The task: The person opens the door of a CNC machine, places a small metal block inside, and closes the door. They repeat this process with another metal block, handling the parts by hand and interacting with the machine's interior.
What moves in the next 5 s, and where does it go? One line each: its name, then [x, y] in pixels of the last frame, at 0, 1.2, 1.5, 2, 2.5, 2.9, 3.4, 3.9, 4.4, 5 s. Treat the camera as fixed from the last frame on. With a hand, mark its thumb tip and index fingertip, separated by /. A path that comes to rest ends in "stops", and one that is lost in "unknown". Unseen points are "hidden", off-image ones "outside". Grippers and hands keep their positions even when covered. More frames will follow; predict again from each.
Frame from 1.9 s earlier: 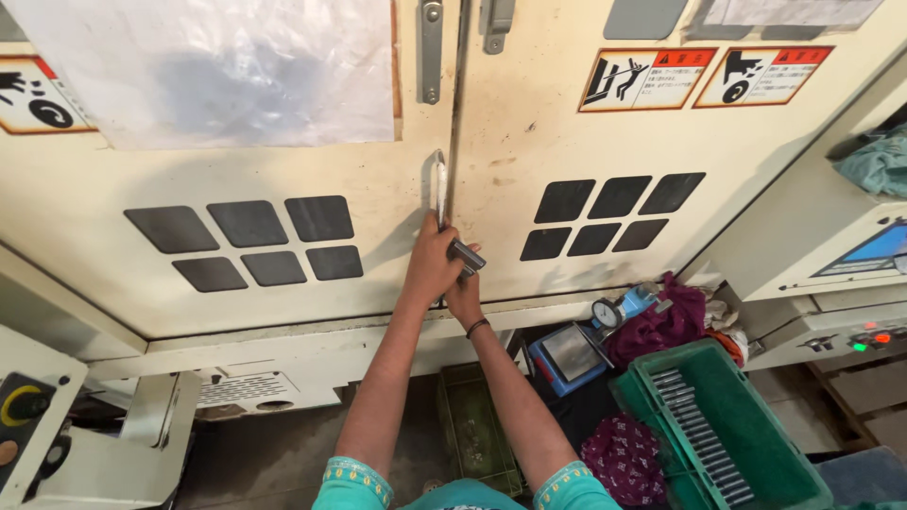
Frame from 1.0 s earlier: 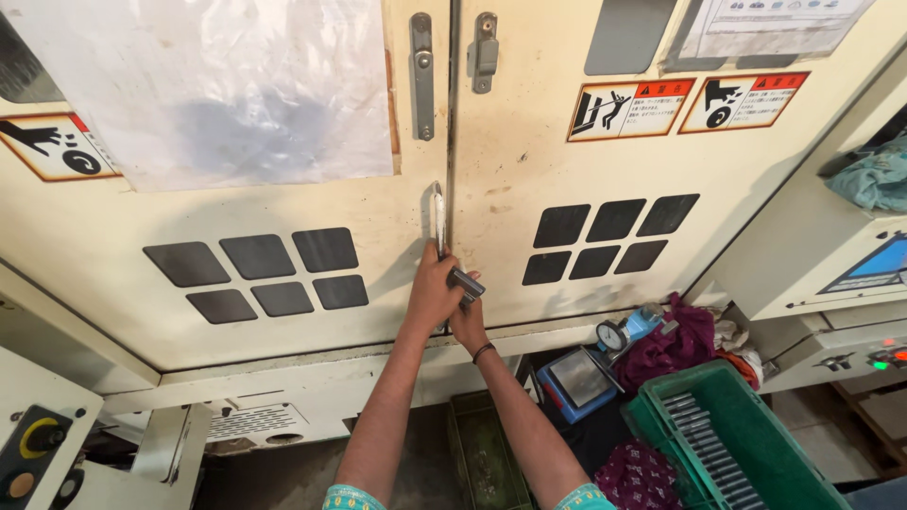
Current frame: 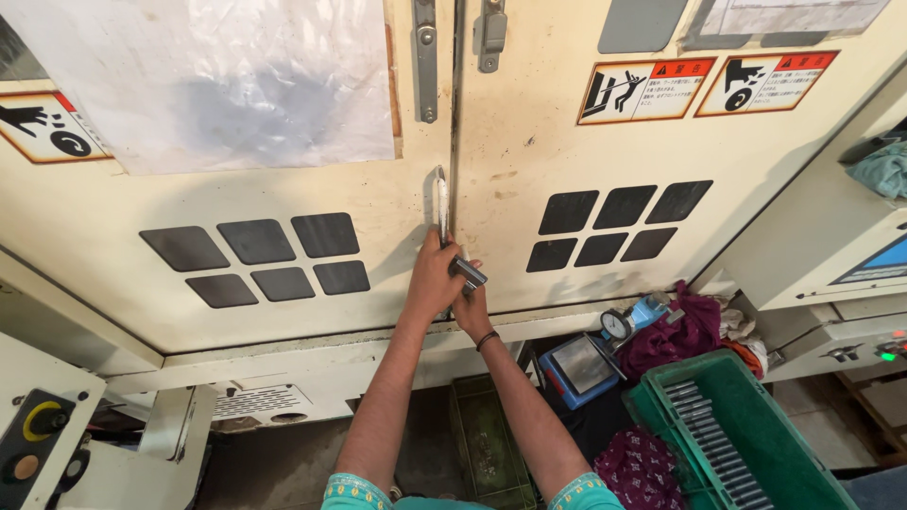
left hand: [478, 265]/[457, 261] [476, 260]/[458, 259] [481, 260]/[457, 260] [467, 265]/[456, 260] [455, 268]/[449, 261] [473, 257]/[452, 254] stops

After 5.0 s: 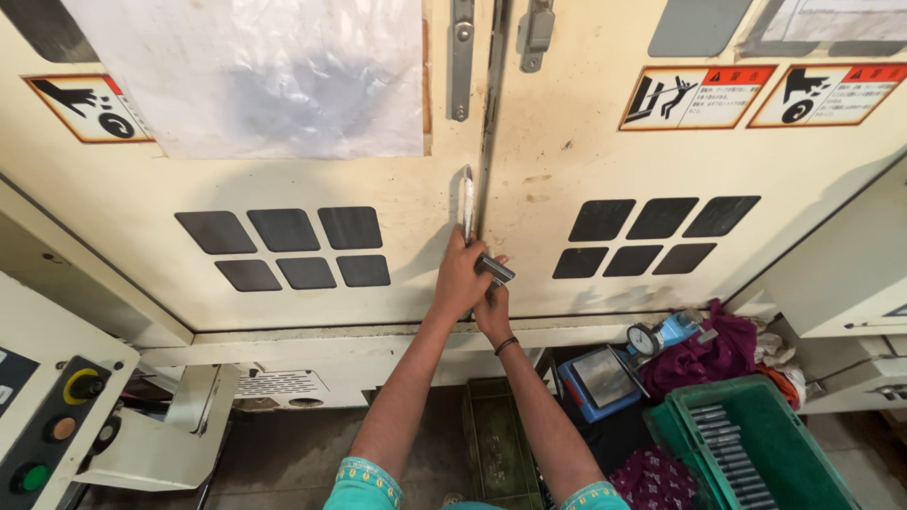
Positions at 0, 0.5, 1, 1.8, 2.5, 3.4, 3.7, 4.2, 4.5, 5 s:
cream sliding machine door with paper sheet: [302, 173] [297, 174] [287, 184] [354, 200] [366, 247] [338, 200] [346, 201] stops
cream sliding machine door with two warning labels: [652, 163] [665, 164] [697, 164] [743, 169] [742, 209] [672, 255] stops
small dark metal block: [495, 268] [478, 264] [476, 263] [454, 257] [412, 270] [425, 310] [429, 310] stops
short steel rod: hidden [507, 282] [551, 293] [634, 290] [654, 301] [482, 207] [471, 179] [467, 195] [462, 193] [458, 204]
short steel rod: hidden hidden hidden [458, 163] [458, 163] [458, 163] [458, 162] [451, 200] [451, 203] [462, 213]
left hand: [501, 261]/[481, 260] [486, 260]/[467, 260] [488, 252]/[468, 250] [455, 245]/[443, 250] [417, 253]/[403, 270] [429, 290]/[411, 307] stops
right hand: [472, 277]/[468, 266] [490, 269]/[485, 286] [544, 271]/[534, 290] [631, 267]/[615, 287] [665, 281]/[640, 291] [489, 188]/[481, 192] [481, 152]/[470, 156] [485, 181]/[467, 181] [476, 175]/[458, 180] [458, 196]/[468, 179]

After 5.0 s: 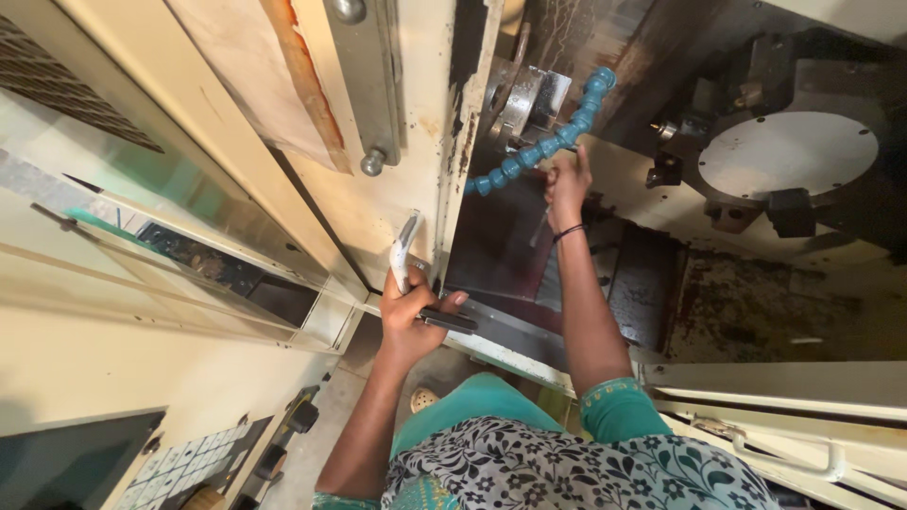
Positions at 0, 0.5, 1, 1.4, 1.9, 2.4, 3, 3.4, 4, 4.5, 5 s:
cream sliding machine door with paper sheet: [361, 173] [361, 173] [378, 170] [504, 244] [504, 244] [504, 244] [504, 244] [504, 244] [504, 244] [661, 286] [680, 317]
small dark metal block: [448, 320] [448, 319] [473, 318] [529, 371] outside outside [439, 433] [402, 451] [581, 423] [734, 423] [682, 448]
short steel rod: [556, 160] [556, 148] [557, 134] hidden hidden hidden hidden hidden hidden hidden hidden
short steel rod: [541, 224] [522, 220] [565, 326] [616, 453] [380, 496] [401, 481] [517, 436] [454, 321] hidden hidden outside
left hand: [463, 294]/[430, 308] [465, 292]/[432, 307] [495, 298]/[460, 309] [553, 353]/[518, 364] [387, 494]/outside [353, 509]/outside [458, 412]/[424, 431] [433, 422]/[406, 443] [609, 412]/[573, 415] [763, 417]/[717, 412] [710, 451]/[665, 431]
right hand: [560, 151]/[586, 129] [558, 165]/[580, 128] [581, 164]/[594, 133] [625, 295]/[623, 284] [319, 401]/[281, 405] [302, 397]/[282, 387] [411, 340]/[404, 327] [344, 346]/[353, 335] [524, 371]/[518, 346] [639, 402]/[636, 399] [702, 392]/[671, 381]

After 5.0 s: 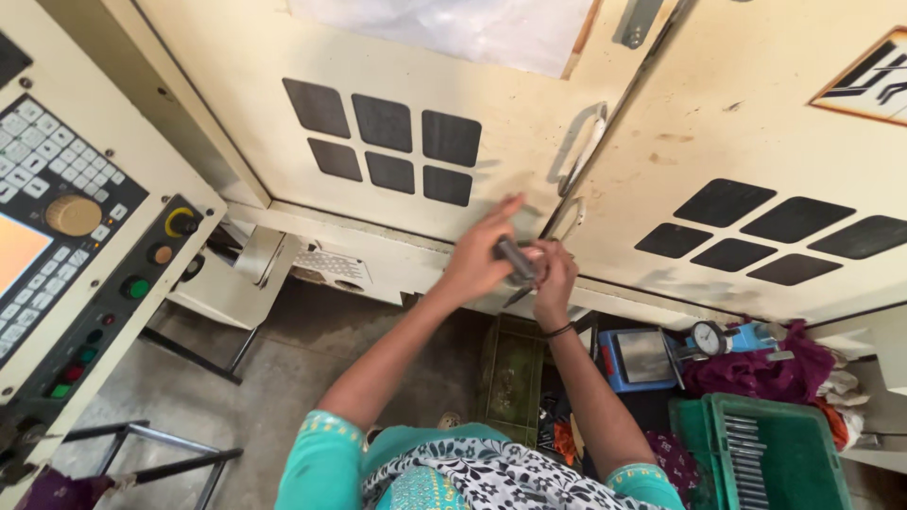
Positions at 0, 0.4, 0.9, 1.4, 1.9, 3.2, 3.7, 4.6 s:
small dark metal block: [516, 261] [445, 290] [442, 300] [539, 370] [576, 430] outside outside [538, 356]
short steel rod: [523, 292] [470, 260] [466, 267] [573, 387] [613, 460] outside outside [589, 379]
left hand: [534, 256]/[503, 252] [461, 288]/[453, 263] [454, 298]/[431, 302] [531, 369]/[534, 359] [565, 417]/[570, 411] outside outside [542, 325]/[544, 352]
right hand: [552, 244]/[532, 245] [543, 210]/[503, 200] [479, 265]/[467, 233] [562, 390]/[566, 379] [615, 470]/[625, 469] outside outside [583, 386]/[600, 376]

